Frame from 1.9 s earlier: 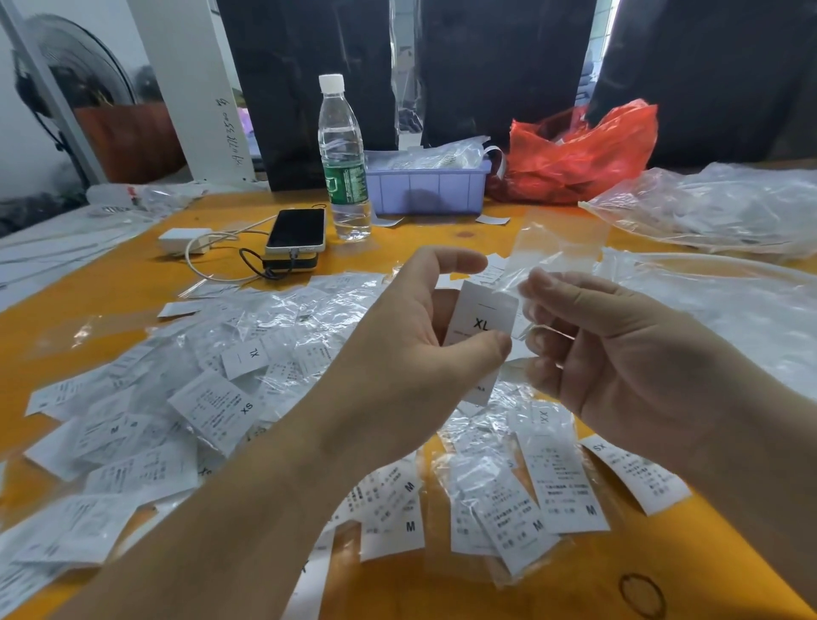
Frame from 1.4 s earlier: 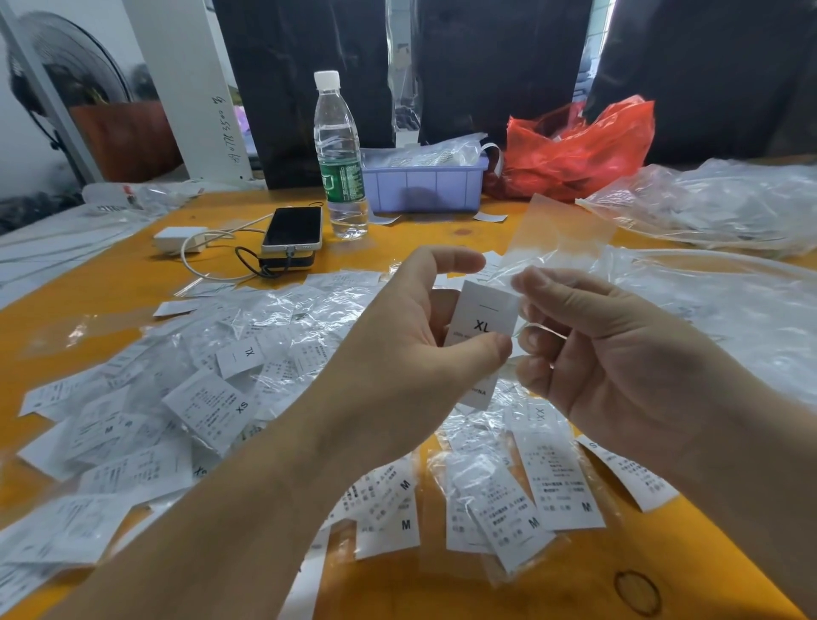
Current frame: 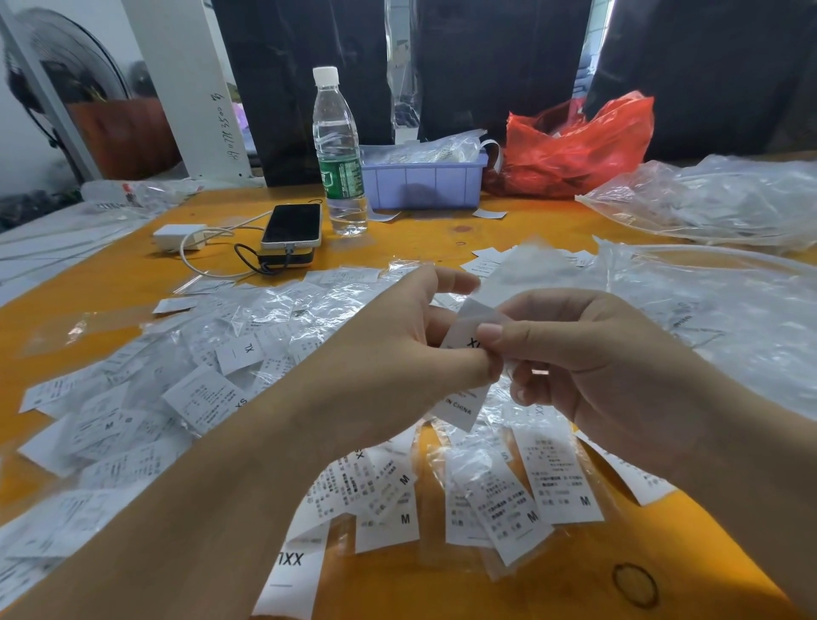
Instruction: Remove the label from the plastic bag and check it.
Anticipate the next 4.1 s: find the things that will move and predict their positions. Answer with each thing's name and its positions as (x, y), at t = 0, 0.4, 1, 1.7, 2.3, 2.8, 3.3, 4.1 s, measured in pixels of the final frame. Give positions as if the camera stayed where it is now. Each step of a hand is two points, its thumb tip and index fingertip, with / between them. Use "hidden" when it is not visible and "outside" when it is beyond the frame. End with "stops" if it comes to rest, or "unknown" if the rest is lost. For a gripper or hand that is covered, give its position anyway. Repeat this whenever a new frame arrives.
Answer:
white XL size label: (470, 362) (478, 315) (486, 314) (502, 303) (503, 297) (504, 447) (489, 451) (491, 437)
small clear plastic bag: (534, 279) (558, 256) (527, 280) (513, 303) (508, 312) (501, 457) (487, 460) (493, 442)
left hand: (501, 369)/(491, 284) (489, 353)/(490, 337) (500, 367)/(491, 288) (493, 349)/(482, 281) (492, 338)/(481, 338) (495, 345)/(455, 360) (479, 420)/(468, 396) (509, 457)/(488, 388)
right hand: (485, 350)/(465, 358) (504, 322)/(488, 327) (488, 351)/(461, 351) (498, 309)/(477, 314) (497, 320)/(483, 322) (484, 436)/(477, 405) (520, 328)/(503, 324) (547, 332)/(510, 318)

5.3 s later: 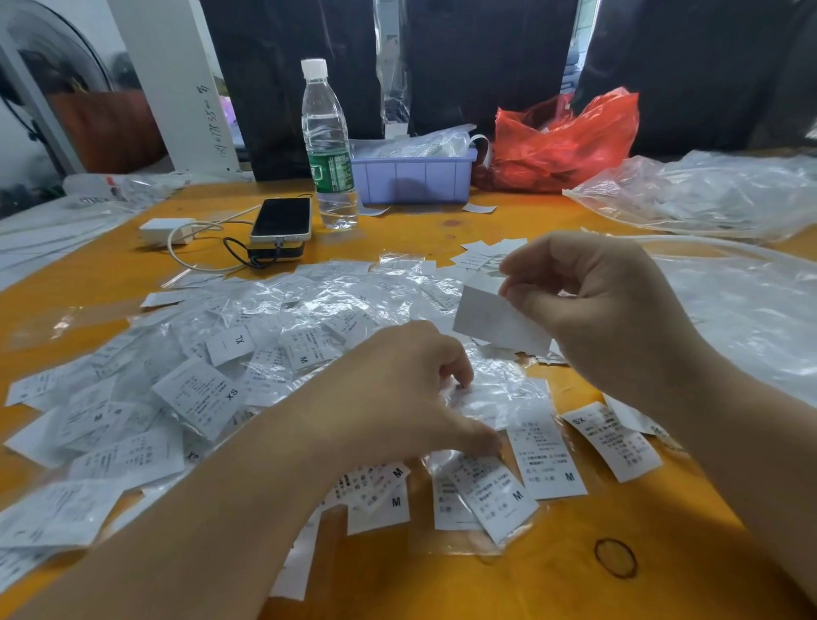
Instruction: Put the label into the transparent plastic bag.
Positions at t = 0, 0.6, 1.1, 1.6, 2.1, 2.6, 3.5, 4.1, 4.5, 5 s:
white XL size label: (500, 321) (485, 328) (537, 301) (539, 322) (521, 300) (553, 321) (459, 253) (438, 297) (453, 284) (473, 267)
small clear plastic bag: hidden hidden hidden hidden hidden hidden (503, 327) (468, 316) (467, 328) (483, 332)
left hand: (517, 439)/(483, 380) (481, 302)/(478, 321) (527, 321)/(562, 307) (537, 334)/(533, 275) (514, 321)/(547, 320) (562, 345)/(594, 322) (463, 280)/(477, 253) (429, 281)/(456, 288) (483, 284)/(480, 310) (492, 308)/(483, 318)
right hand: (506, 286)/(492, 269) (490, 293)/(475, 278) (559, 308)/(553, 305) (589, 320)/(559, 297) (725, 374)/(655, 352) (723, 407)/(705, 402) (521, 289)/(508, 296) (473, 285)/(482, 269) (469, 305)/(463, 265) (462, 312)/(458, 320)

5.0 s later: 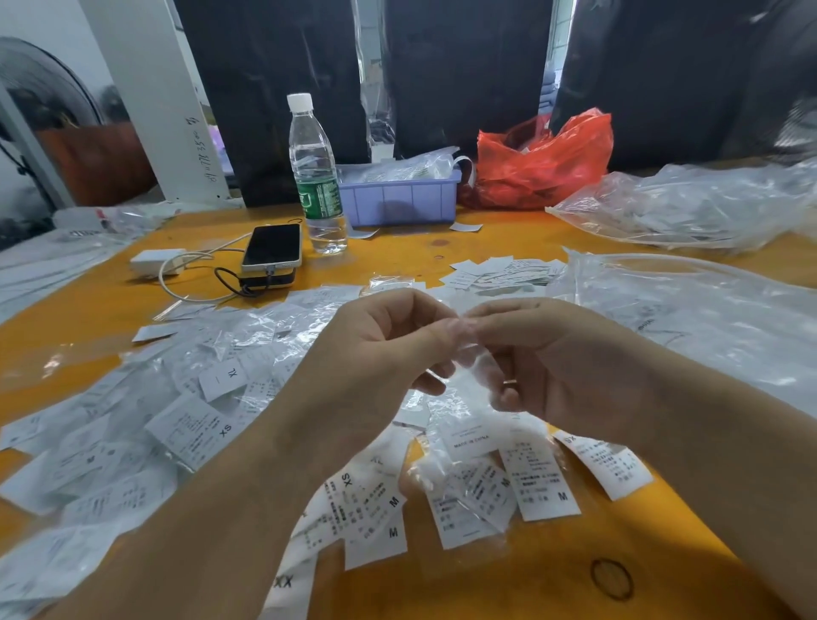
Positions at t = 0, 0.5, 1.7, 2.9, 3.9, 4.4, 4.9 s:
white XL size label: (459, 293) (477, 276) (456, 290) (492, 275) (479, 282) stops
small clear plastic bag: (470, 358) (422, 318) (406, 316) (428, 339) (408, 318) (421, 324) (420, 322)
left hand: (477, 335)/(469, 344) (395, 300)/(399, 296) (432, 341)/(420, 293) (447, 320)/(449, 322) (429, 294)/(428, 303) (441, 310)/(449, 311) (447, 313)/(454, 314)
right hand: (449, 338)/(445, 346) (474, 303)/(473, 292) (451, 324)/(458, 324) (474, 309)/(464, 291) (459, 321)/(444, 312) (453, 321)/(445, 314) (462, 297)/(450, 306)

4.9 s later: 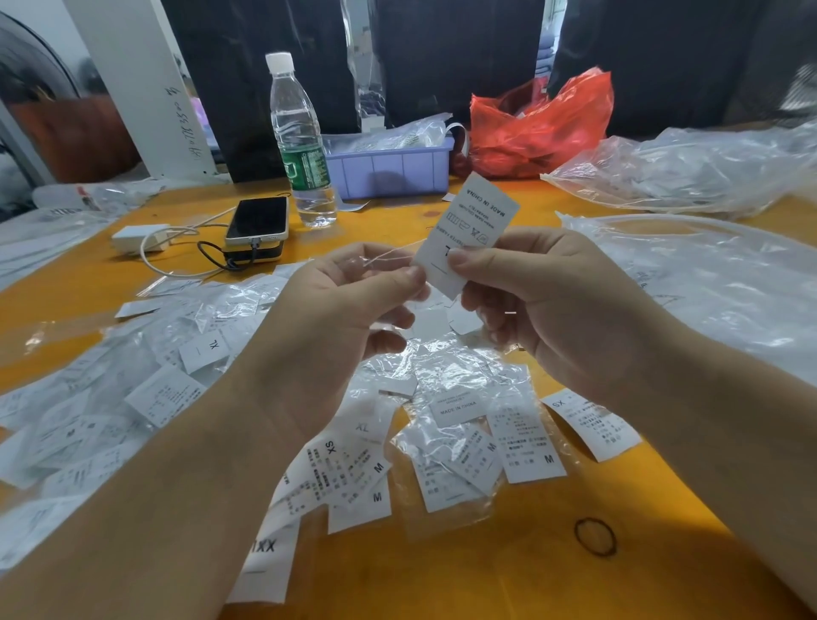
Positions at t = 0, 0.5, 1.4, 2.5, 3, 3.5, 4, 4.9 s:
white XL size label: (465, 236) (458, 243) (450, 260) (401, 286) (404, 297) (388, 302) (353, 411) (353, 411)
small clear plastic bag: (401, 284) (407, 285) (403, 284) (399, 290) (401, 300) (389, 303) (350, 413) (350, 413)
left hand: (429, 274)/(436, 275) (430, 283)/(426, 270) (429, 295)/(415, 252) (444, 312)/(422, 260) (423, 291)/(422, 271) (421, 298)/(407, 268) (356, 290)/(344, 275) (394, 361)/(389, 321)
right hand: (446, 259)/(434, 269) (440, 264)/(428, 277) (444, 268)/(435, 278) (437, 285)/(436, 298) (444, 285)/(447, 304) (440, 292)/(433, 306) (462, 328)/(477, 312) (460, 316)/(488, 313)

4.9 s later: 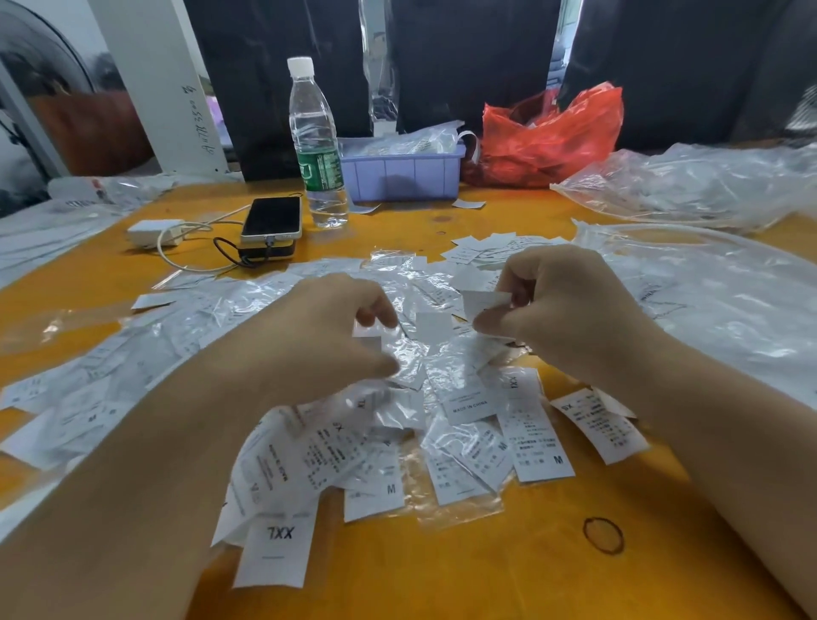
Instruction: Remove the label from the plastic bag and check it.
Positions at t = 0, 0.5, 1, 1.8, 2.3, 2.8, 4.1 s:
white S size label: (485, 308) (466, 275) (555, 340) hidden hidden hidden hidden
small clear plastic bag: hidden hidden hidden (511, 298) (463, 298) (447, 287) (471, 307)
left hand: (408, 360)/(404, 321) (475, 302)/(492, 305) (553, 348)/(552, 373) (455, 260)/(502, 305) (488, 288)/(473, 306) (438, 280)/(452, 300) (464, 295)/(462, 304)
right hand: (473, 318)/(501, 316) (490, 263)/(494, 298) (718, 377)/(720, 387) (525, 262)/(539, 228) (478, 290)/(461, 289) (518, 321)/(493, 311) (492, 324)/(486, 321)

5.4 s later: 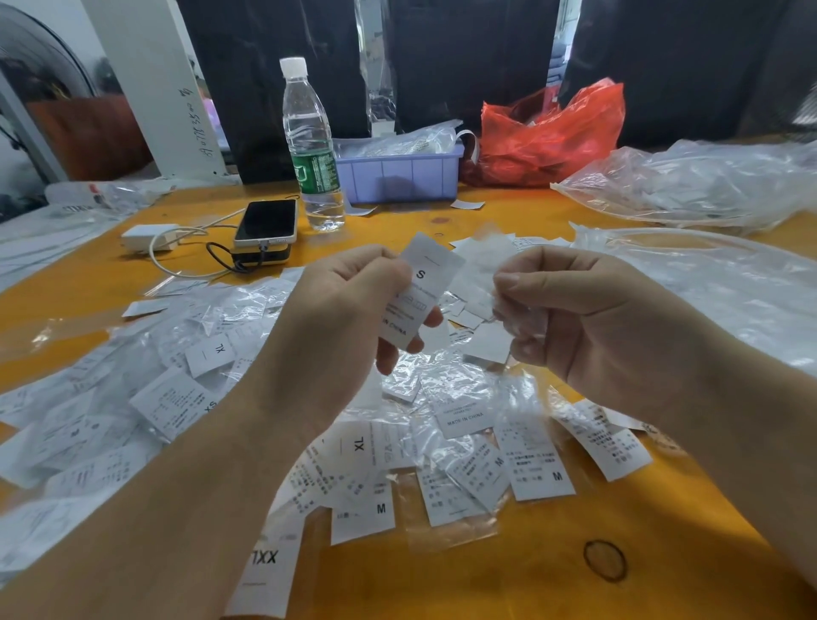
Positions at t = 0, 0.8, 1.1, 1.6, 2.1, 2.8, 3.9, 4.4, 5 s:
white S size label: (416, 290) (417, 287) (416, 286) (439, 308) (445, 310) (455, 337) (447, 351) (452, 347) (440, 329)
small clear plastic bag: (495, 279) (489, 284) (483, 289) (486, 302) (486, 311) (471, 320) (459, 341) stops
left hand: (410, 271)/(440, 297) (419, 256)/(425, 292) (418, 259)/(427, 292) (443, 302)/(455, 320) (440, 298)/(453, 309) (462, 308)/(463, 341) (452, 312)/(448, 336) (454, 302)/(452, 327) (466, 315)/(460, 318)
right hand: (502, 297)/(508, 297) (503, 300)/(485, 288) (492, 297)/(478, 283) (481, 297)/(474, 291) (475, 307)/(480, 308) (487, 313)/(475, 289) (461, 338)/(456, 285) (456, 334)/(453, 275) (459, 328)/(462, 277)

